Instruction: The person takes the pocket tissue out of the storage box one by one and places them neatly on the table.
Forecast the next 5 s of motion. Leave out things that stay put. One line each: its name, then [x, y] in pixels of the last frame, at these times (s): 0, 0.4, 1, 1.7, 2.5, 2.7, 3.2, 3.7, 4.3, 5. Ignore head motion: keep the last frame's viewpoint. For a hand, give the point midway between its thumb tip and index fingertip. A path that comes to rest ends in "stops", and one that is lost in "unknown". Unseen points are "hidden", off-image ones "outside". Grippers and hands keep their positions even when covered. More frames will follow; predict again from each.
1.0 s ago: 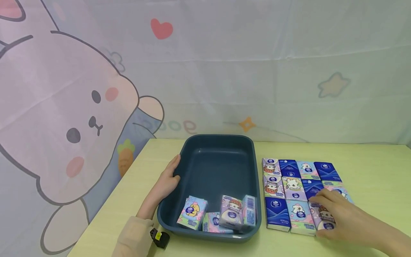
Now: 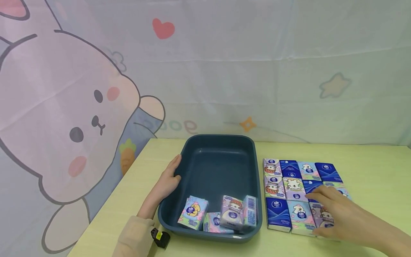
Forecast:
purple tissue pack with red-hatted cartoon: [232, 211] [232, 211] [232, 211] [232, 211] [232, 211] [232, 211] [233, 212] [232, 211] [235, 203] [253, 199]
right hand: [298, 210] [296, 207] [282, 199] [246, 199] [227, 202] [225, 203] [225, 204] [225, 204] [227, 198] [243, 193]

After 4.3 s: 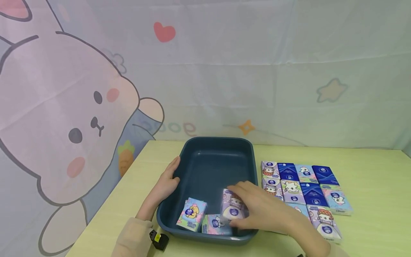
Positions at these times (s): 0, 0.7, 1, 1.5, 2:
purple tissue pack with red-hatted cartoon: [234, 205] [251, 200] [258, 200] [270, 197] [287, 202]
right hand: [226, 200] [242, 195] [248, 195] [257, 190] [273, 195]

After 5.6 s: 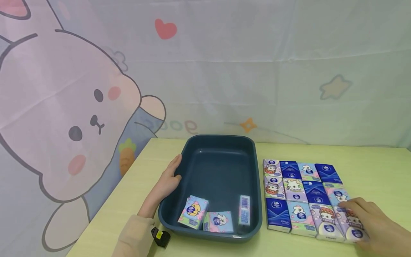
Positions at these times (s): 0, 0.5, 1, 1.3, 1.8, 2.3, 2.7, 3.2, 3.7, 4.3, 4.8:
light blue tissue pack with white cartoon: [245, 210] [245, 210] [245, 210] [245, 210] [245, 210] [245, 210] [245, 210] [244, 212] [243, 213] [246, 210] [254, 208]
right hand: [334, 217] [332, 219] [319, 214] [308, 210] [291, 203] [259, 197] [240, 202] [237, 206] [236, 207] [237, 200] [246, 197]

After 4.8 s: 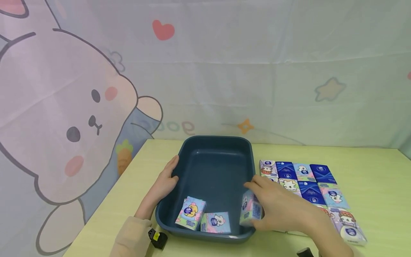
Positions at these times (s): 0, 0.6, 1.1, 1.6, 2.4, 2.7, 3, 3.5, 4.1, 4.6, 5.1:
light blue tissue pack with white cartoon: [251, 208] [259, 208] [264, 213] [275, 225] [281, 239] stops
right hand: [243, 198] [256, 203] [259, 207] [266, 219] [270, 240] [269, 239] [270, 238] [268, 238] [269, 237] [263, 227] [228, 214]

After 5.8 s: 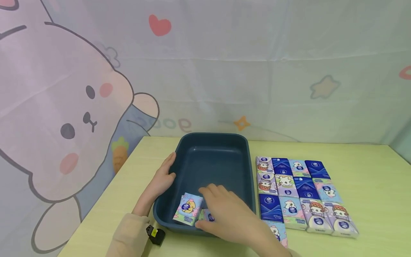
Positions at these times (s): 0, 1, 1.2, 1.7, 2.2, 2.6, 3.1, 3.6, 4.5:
light blue tissue pack with yellow cartoon: [187, 209] [188, 208] [189, 207] [191, 205] [195, 202] [200, 205] [216, 206] [240, 204] [267, 220]
right hand: [197, 201] [186, 206] [187, 204] [189, 203] [194, 200] [197, 202] [212, 201] [231, 200] [255, 212]

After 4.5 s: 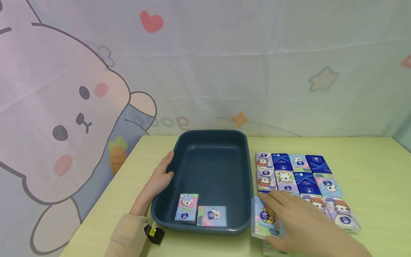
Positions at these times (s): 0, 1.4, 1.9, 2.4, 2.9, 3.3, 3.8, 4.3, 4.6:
light blue tissue pack with yellow cartoon: [266, 218] [304, 236] [302, 238] [302, 238] [301, 238] [301, 238] [299, 238] [299, 238] hidden
right hand: [254, 210] [287, 233] [284, 235] [283, 235] [283, 235] [283, 235] [283, 233] [263, 216] [248, 210]

